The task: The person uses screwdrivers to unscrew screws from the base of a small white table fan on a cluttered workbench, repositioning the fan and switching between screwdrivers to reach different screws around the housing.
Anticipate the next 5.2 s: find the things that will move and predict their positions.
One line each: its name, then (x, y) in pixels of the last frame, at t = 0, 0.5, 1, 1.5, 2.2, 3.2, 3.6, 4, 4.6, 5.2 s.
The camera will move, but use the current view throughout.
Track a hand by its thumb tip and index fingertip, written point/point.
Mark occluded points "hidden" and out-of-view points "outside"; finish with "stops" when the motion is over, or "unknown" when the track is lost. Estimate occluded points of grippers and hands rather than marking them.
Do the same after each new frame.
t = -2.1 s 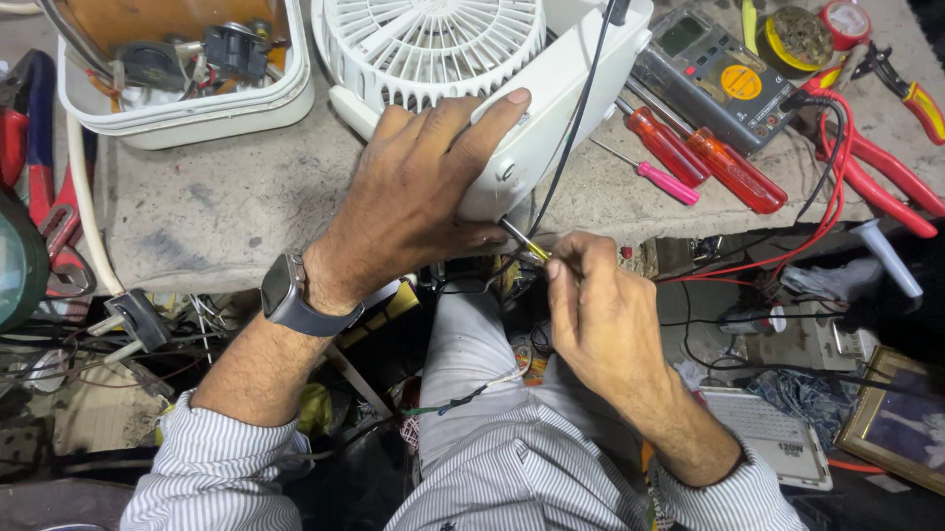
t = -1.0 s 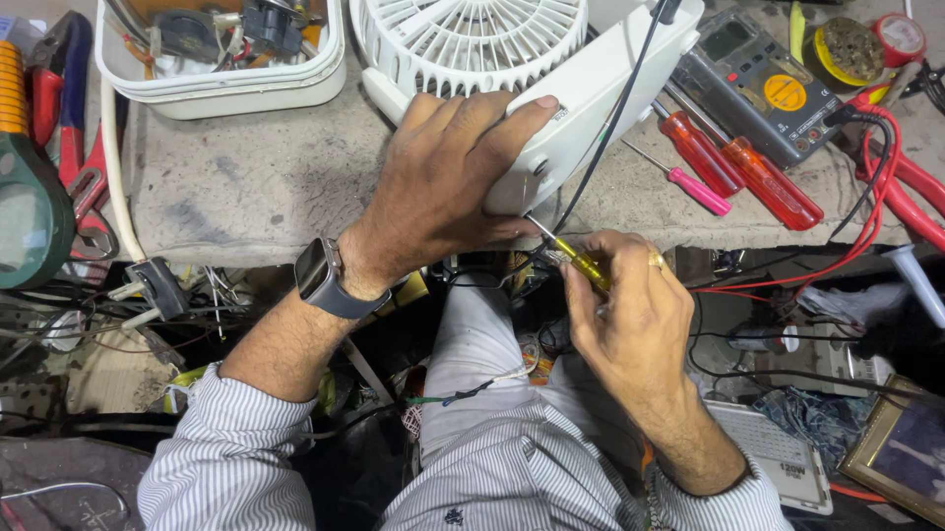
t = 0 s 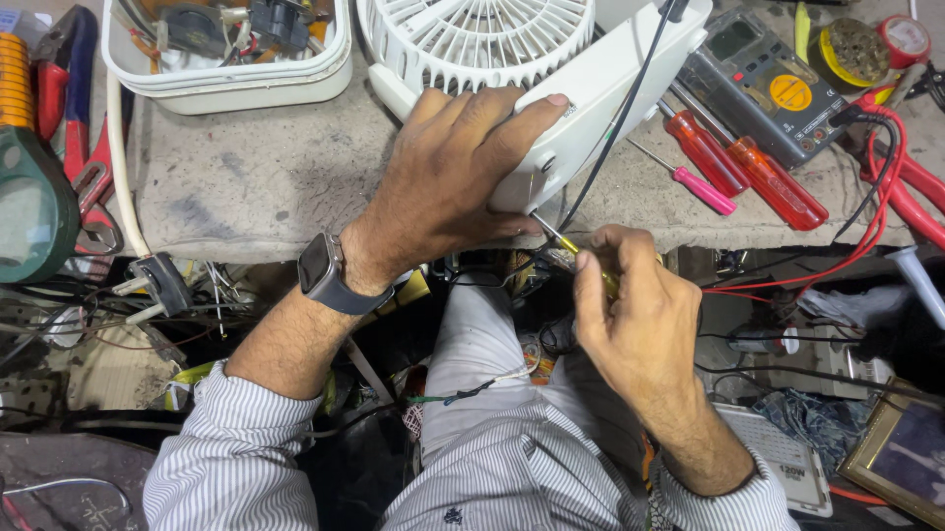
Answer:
small white table fan: (524, 68) (526, 68) (512, 58) (524, 61) (533, 84) (533, 71) (540, 70) (534, 61) (528, 55) (523, 46)
yellow-handled screwdriver: (573, 249) (574, 251) (570, 240) (566, 245) (571, 260) (562, 247) (562, 245) (560, 238) stops
left hand: (549, 249)/(551, 106) (551, 249)/(549, 107) (526, 244)/(544, 91) (540, 233)/(541, 90) (529, 242)/(522, 106) (539, 232)/(523, 102) (541, 229)/(526, 99) (540, 230)/(518, 97) (537, 236)/(525, 88) (540, 230)/(520, 84)
right hand: (582, 259)/(604, 238) (570, 272)/(589, 250) (575, 253)/(592, 236) (568, 257)/(584, 239) (578, 274)/(587, 259) (570, 263)/(577, 239) (565, 259)/(572, 240) (562, 257)/(568, 238) (574, 255)/(586, 232) (565, 251)/(582, 232)

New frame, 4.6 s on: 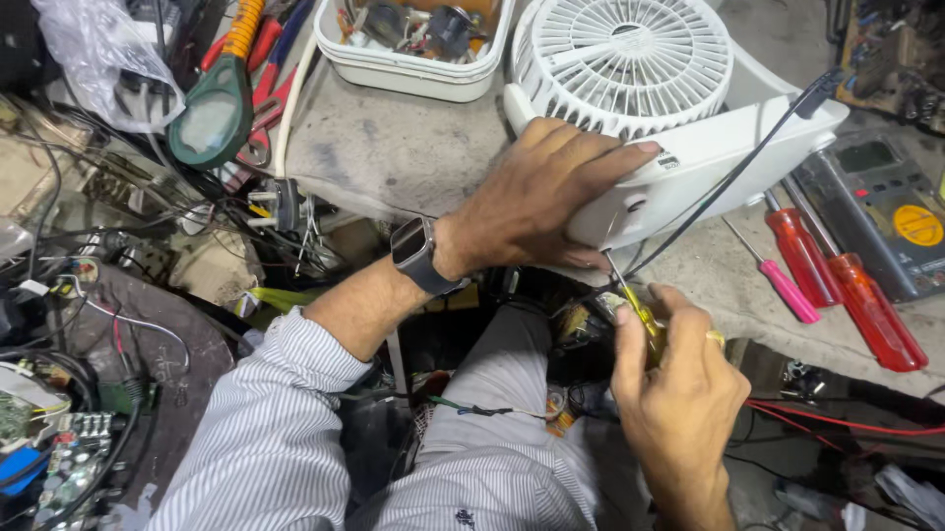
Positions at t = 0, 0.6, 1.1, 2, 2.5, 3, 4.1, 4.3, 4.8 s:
small white table fan: (657, 118) (656, 109) (659, 118) (635, 128) (654, 111) (639, 112) stops
yellow-handled screwdriver: (632, 298) (629, 292) (630, 298) (767, 332) (788, 270) (809, 234) (803, 250) stops
left hand: (607, 285)/(643, 146) (612, 280)/(640, 141) (614, 283)/(633, 142) (555, 252)/(586, 135) (626, 200)/(659, 86) (643, 214)/(677, 115) (682, 217)/(708, 127) (683, 242)/(709, 157) (681, 264)/(703, 185)
right hand: (638, 317)/(657, 299) (630, 311)/(654, 298) (633, 313)/(648, 303) (752, 332)/(789, 331) (776, 274)/(808, 276) (781, 232)/(820, 247) (781, 251)/(818, 259) stops

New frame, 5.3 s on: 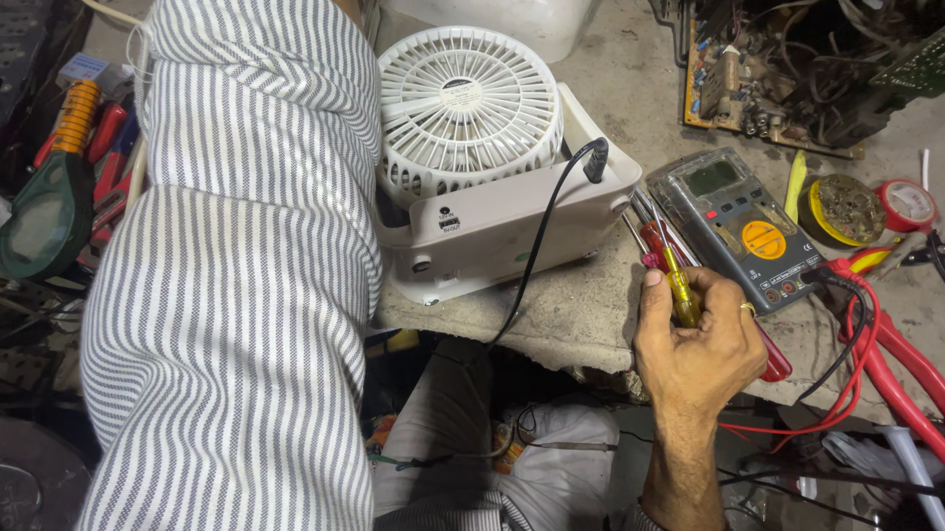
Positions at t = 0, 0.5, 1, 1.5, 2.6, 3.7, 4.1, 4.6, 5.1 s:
small white table fan: (490, 165) (490, 165) (490, 165) (490, 165) (490, 165) (468, 224) (464, 246) (476, 235) (456, 233)
yellow-handled screwdriver: (676, 274) (676, 272) (678, 272) (676, 270) (712, 312) (599, 390) (607, 380) (605, 374) (609, 391)
left hand: (569, 305)/(576, 226) (570, 307)/(571, 231) (571, 307)/(566, 236) (574, 307)/(563, 240) (580, 233)/(535, 147) (492, 334)/(518, 205) (527, 369)/(546, 269) (564, 232)/(610, 195) (576, 234)/(587, 230)
right hand: (654, 274)/(688, 280) (655, 272)/(689, 281) (655, 269)/(688, 278) (654, 270)/(688, 276) (692, 315)/(726, 304) (593, 401)/(613, 385) (615, 398)/(600, 396) (615, 395)/(592, 387) (596, 403)/(604, 364)

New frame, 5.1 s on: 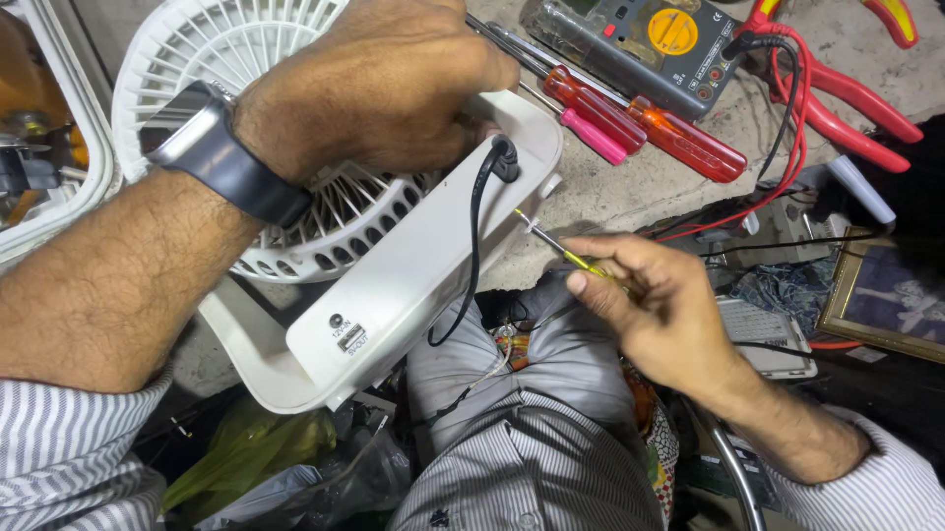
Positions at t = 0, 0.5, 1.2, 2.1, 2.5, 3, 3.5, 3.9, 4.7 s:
yellow-handled screwdriver: (580, 264) (576, 272) (583, 262) (590, 262) (576, 264) (577, 267) (568, 267) (562, 256) (563, 255)
left hand: (470, 121)/(479, 110) (461, 118)/(476, 85) (446, 121)/(509, 93) (469, 118)/(500, 86) (474, 116)/(499, 86) (461, 105)/(474, 86) (507, 98)/(499, 107) (490, 95)/(492, 95) (478, 110)/(478, 99)
right hand: (575, 282)/(564, 240) (575, 267)/(554, 241) (569, 276)/(553, 235) (581, 277)/(580, 241) (577, 290)/(563, 255) (582, 257)/(555, 239) (582, 275)/(554, 253) (570, 291)/(546, 234) (566, 282)/(548, 229)

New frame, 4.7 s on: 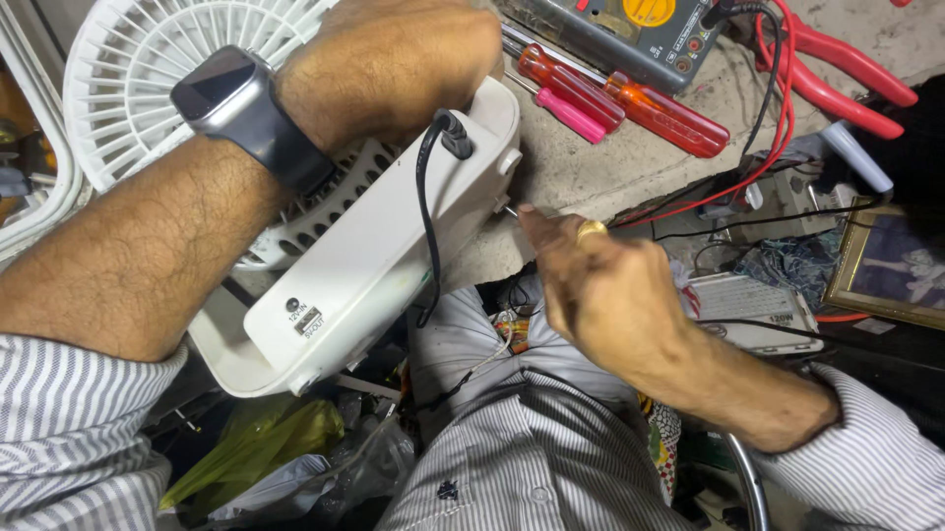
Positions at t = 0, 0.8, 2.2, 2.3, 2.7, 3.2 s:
small white table fan: (303, 180) (304, 168) (300, 175) (301, 168) (308, 161) (340, 205)
yellow-handled screwdriver: (543, 236) (541, 230) (554, 242) (549, 244) (582, 255) outside
left hand: (452, 93)/(451, 81) (443, 86)/(444, 72) (438, 91)/(458, 69) (441, 84)/(464, 61) (455, 72)/(476, 43) (392, 115)/outside
right hand: (548, 263)/(527, 211) (556, 235)/(544, 241) (555, 269)/(520, 218) (544, 259)/(534, 214) (587, 267)/(570, 232) outside

